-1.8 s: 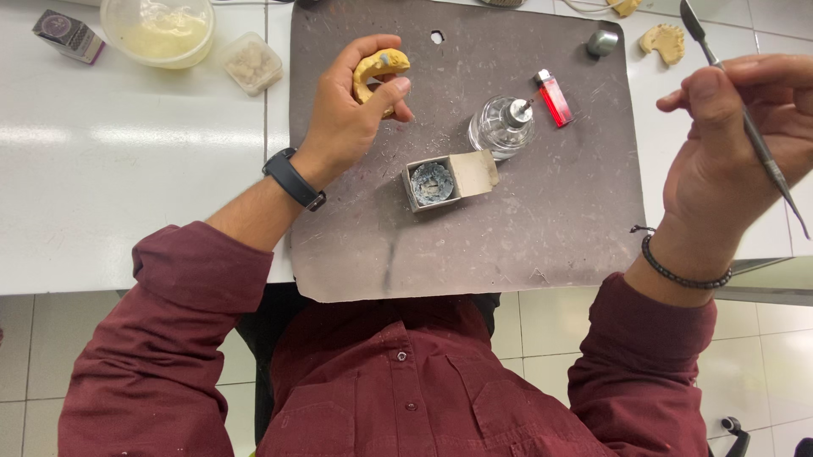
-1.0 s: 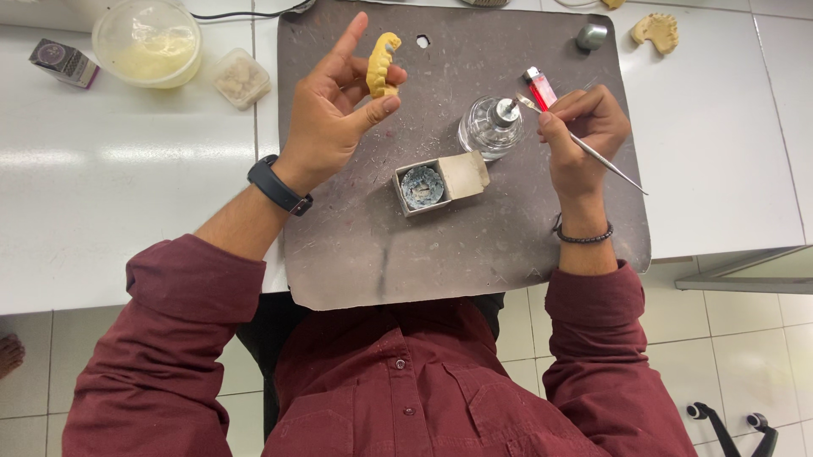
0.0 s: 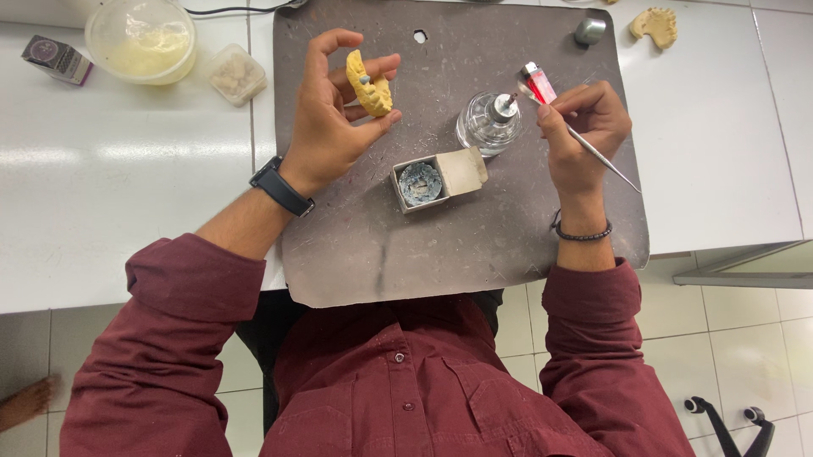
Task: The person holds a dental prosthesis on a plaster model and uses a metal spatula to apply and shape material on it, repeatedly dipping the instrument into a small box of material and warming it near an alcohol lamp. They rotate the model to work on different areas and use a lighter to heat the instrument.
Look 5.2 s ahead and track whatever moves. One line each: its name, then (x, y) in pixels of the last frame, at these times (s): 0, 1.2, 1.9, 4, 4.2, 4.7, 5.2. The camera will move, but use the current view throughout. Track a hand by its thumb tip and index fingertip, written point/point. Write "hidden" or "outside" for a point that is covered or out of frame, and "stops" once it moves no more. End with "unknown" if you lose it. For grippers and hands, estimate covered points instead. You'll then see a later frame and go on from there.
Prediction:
yellow plaster dental model with blue wax tooth: (368, 86) (380, 95) (401, 127) (380, 105) (380, 97) (365, 78) (372, 79)
metal wax spatula: (579, 140) (559, 162) (498, 169) (664, 2) (585, 104) (594, 121) (594, 122)
left hand: (396, 115)/(364, 45) (409, 121)/(387, 62) (425, 145)/(407, 92) (406, 122)/(383, 69) (409, 125)/(382, 59) (394, 103)/(353, 28) (395, 106)/(361, 33)
right hand: (543, 101)/(564, 109) (495, 144)/(509, 135) (450, 135)/(467, 149) outside (545, 75)/(562, 79) (549, 98)/(569, 104) (548, 98)/(568, 103)

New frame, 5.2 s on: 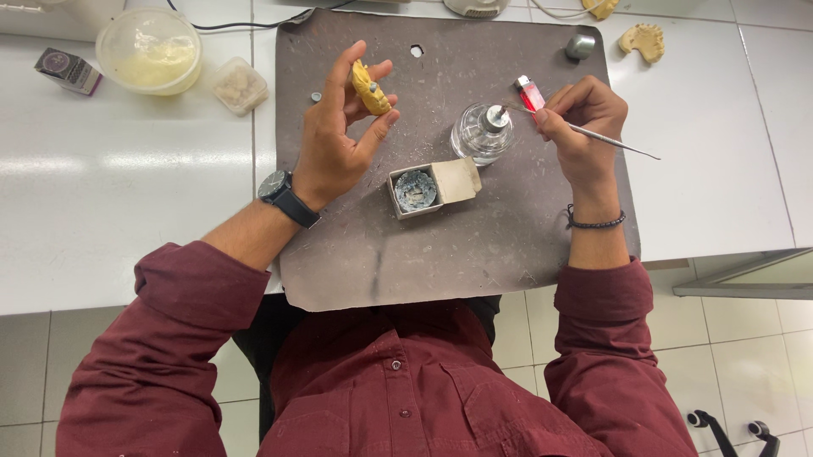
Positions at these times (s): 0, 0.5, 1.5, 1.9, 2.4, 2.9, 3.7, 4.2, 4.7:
yellow plaster dental model with blue wax tooth: (370, 90) (372, 92) (378, 92) (380, 98) (399, 121) (399, 122) (397, 118) (390, 111) (382, 105)
metal wax spatula: (584, 132) (585, 132) (484, 192) (543, 156) (496, 149) (496, 150) (577, 141) (634, 89) (690, 38)
left hand: (392, 116)/(358, 47) (394, 119)/(363, 48) (398, 120)/(365, 53) (401, 126)/(374, 55) (416, 147)/(402, 80) (416, 147)/(405, 81) (414, 145)/(400, 78) (407, 137)/(390, 71) (400, 132)/(380, 63)
right hand: (539, 108)/(559, 113) (540, 107)/(558, 113) (442, 181)/(456, 185) (483, 139)/(493, 136) (455, 121)/(475, 134) (450, 122)/(472, 135) (537, 101)/(550, 118) unknown

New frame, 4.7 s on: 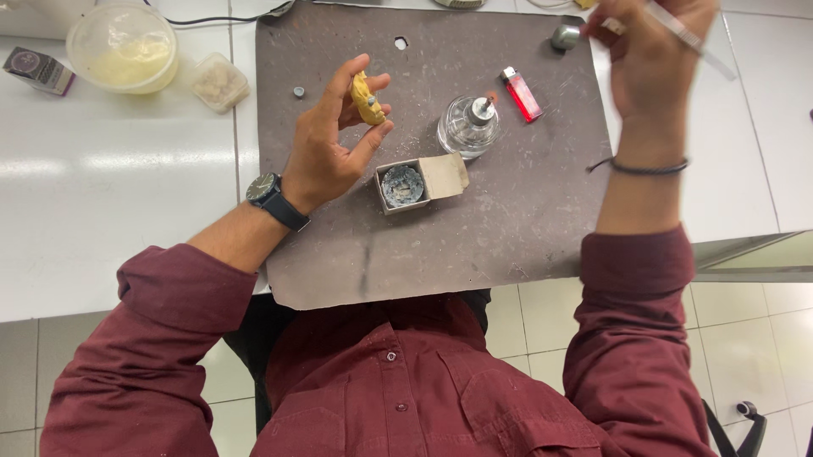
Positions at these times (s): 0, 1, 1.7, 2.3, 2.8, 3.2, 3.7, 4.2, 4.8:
metal wax spatula: (673, 27) (574, 112) (575, 118) (470, 189) (523, 174) (470, 132) (470, 141) stops
left hand: (387, 127)/(363, 58) (382, 127)/(362, 58) (387, 128)/(363, 63) (389, 129)/(368, 58) (388, 127)/(360, 66) (396, 132)/(373, 76) (398, 136)/(381, 82) stops
right hand: outside/(634, 4) (523, 100)/(546, 101) (522, 108)/(542, 108) (427, 180)/(442, 181) (459, 154)/(476, 146) (421, 109)/(448, 116) (422, 117)/(446, 124) (423, 115)/(446, 123) (427, 106)/(449, 117)

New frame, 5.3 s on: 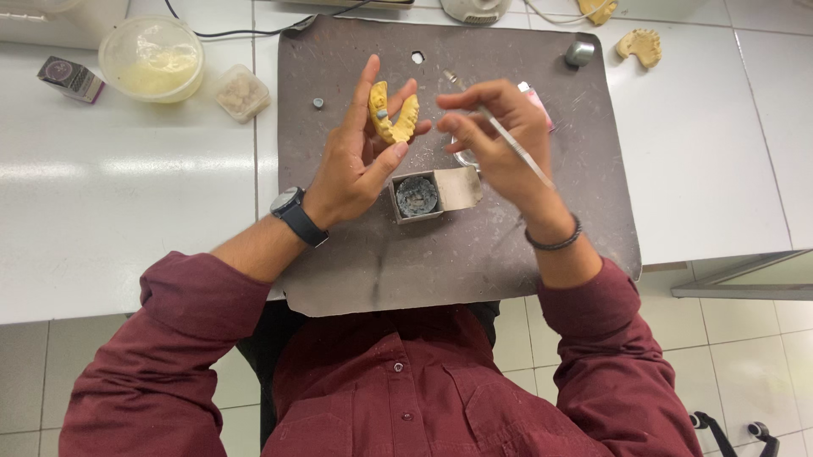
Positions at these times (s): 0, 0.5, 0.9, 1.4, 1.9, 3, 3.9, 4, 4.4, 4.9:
yellow plaster dental model with blue wax tooth: (393, 118) (399, 148) (400, 144) (415, 135) (415, 135) (390, 123) (364, 107) (364, 108) (375, 112) (372, 112)
metal wax spatula: (500, 129) (485, 155) (483, 151) (493, 145) (495, 147) (479, 162) (546, 168) stops
left hand: (400, 144)/(366, 62) (396, 181)/(358, 94) (254, 356)/(240, 255) outside unknown
right hand: (454, 107)/(459, 93) (433, 141)/(445, 131) (438, 136)/(448, 127) (451, 130)/(461, 120) (452, 129)/(461, 119) (449, 135)/(442, 132) (532, 141)/(543, 152) stops

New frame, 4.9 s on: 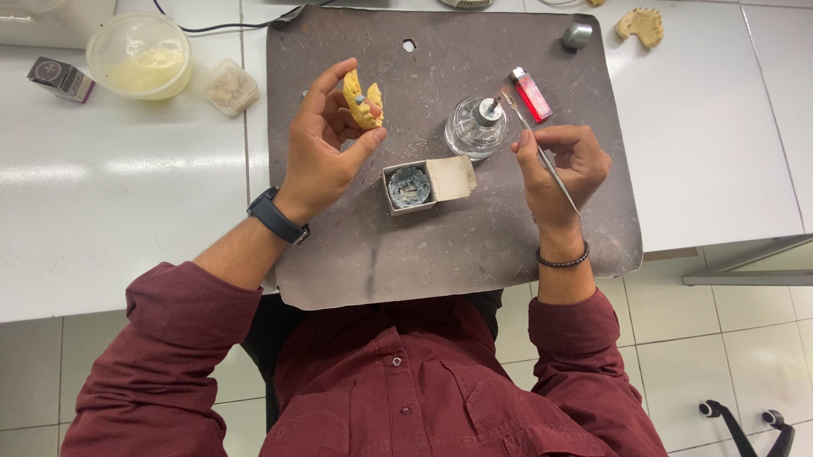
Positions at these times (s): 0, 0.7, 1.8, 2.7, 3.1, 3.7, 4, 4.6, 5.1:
yellow plaster dental model with blue wax tooth: (363, 103) (364, 101) (372, 116) (378, 120) (378, 121) (377, 120) (378, 121) (373, 116) (372, 114)
metal wax spatula: (540, 152) (477, 196) (460, 156) (454, 163) (451, 163) (450, 163) (458, 161) (573, 143) (568, 146)
left hand: (381, 134)/(353, 62) (383, 130)/(354, 58) (394, 141)/(361, 81) (395, 143)/(374, 99) (397, 143)/(375, 100) (396, 143)/(374, 100) (398, 143)/(372, 98) (395, 142)/(365, 84) (391, 138)/(363, 83)
right hand: (526, 128)/(538, 134) (444, 188)/(461, 190) (411, 133)/(429, 131) (404, 144)/(419, 141) (403, 143)/(416, 142) (402, 143)/(415, 142) (410, 136)/(425, 136) (540, 108)/(551, 114) (539, 111)/(553, 121)

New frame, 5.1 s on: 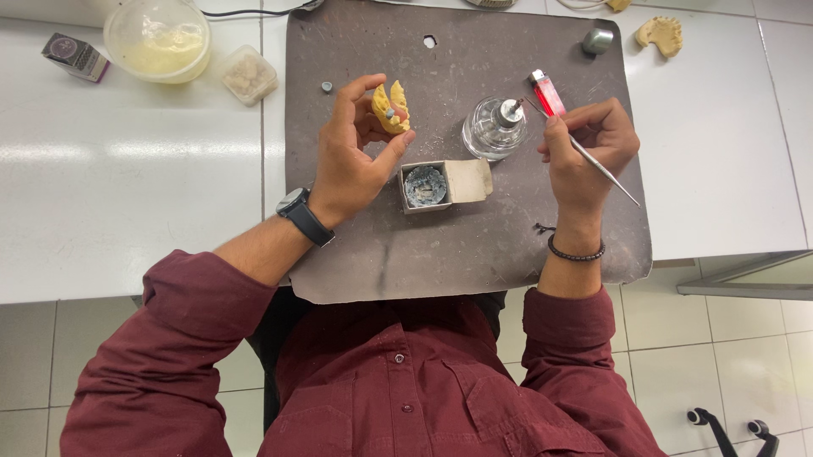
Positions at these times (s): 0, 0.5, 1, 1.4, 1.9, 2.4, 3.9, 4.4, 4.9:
yellow plaster dental model with blue wax tooth: (390, 109) (386, 106) (388, 105) (392, 108) (396, 116) (399, 114) (403, 125) (414, 125) (403, 122)
metal wax spatula: (583, 152) (499, 211) (488, 201) (516, 204) (484, 171) (472, 173) (554, 210) (478, 177) (526, 208)
left hand: (408, 135)/(383, 77) (406, 131)/(377, 73) (408, 130)/(380, 73) (411, 133)/(383, 74) (414, 143)/(384, 95) (413, 142)/(387, 102) (398, 152)/(394, 73) (401, 144)/(413, 89) (393, 120)/(410, 90)
right hand: (556, 115)/(570, 126) (457, 189)/(468, 188) (454, 184)/(466, 190) (468, 182)/(481, 180) (424, 139)/(444, 143) (419, 142)/(433, 144) (497, 167)/(484, 156) (435, 151)/(451, 134) (521, 175)/(495, 147)

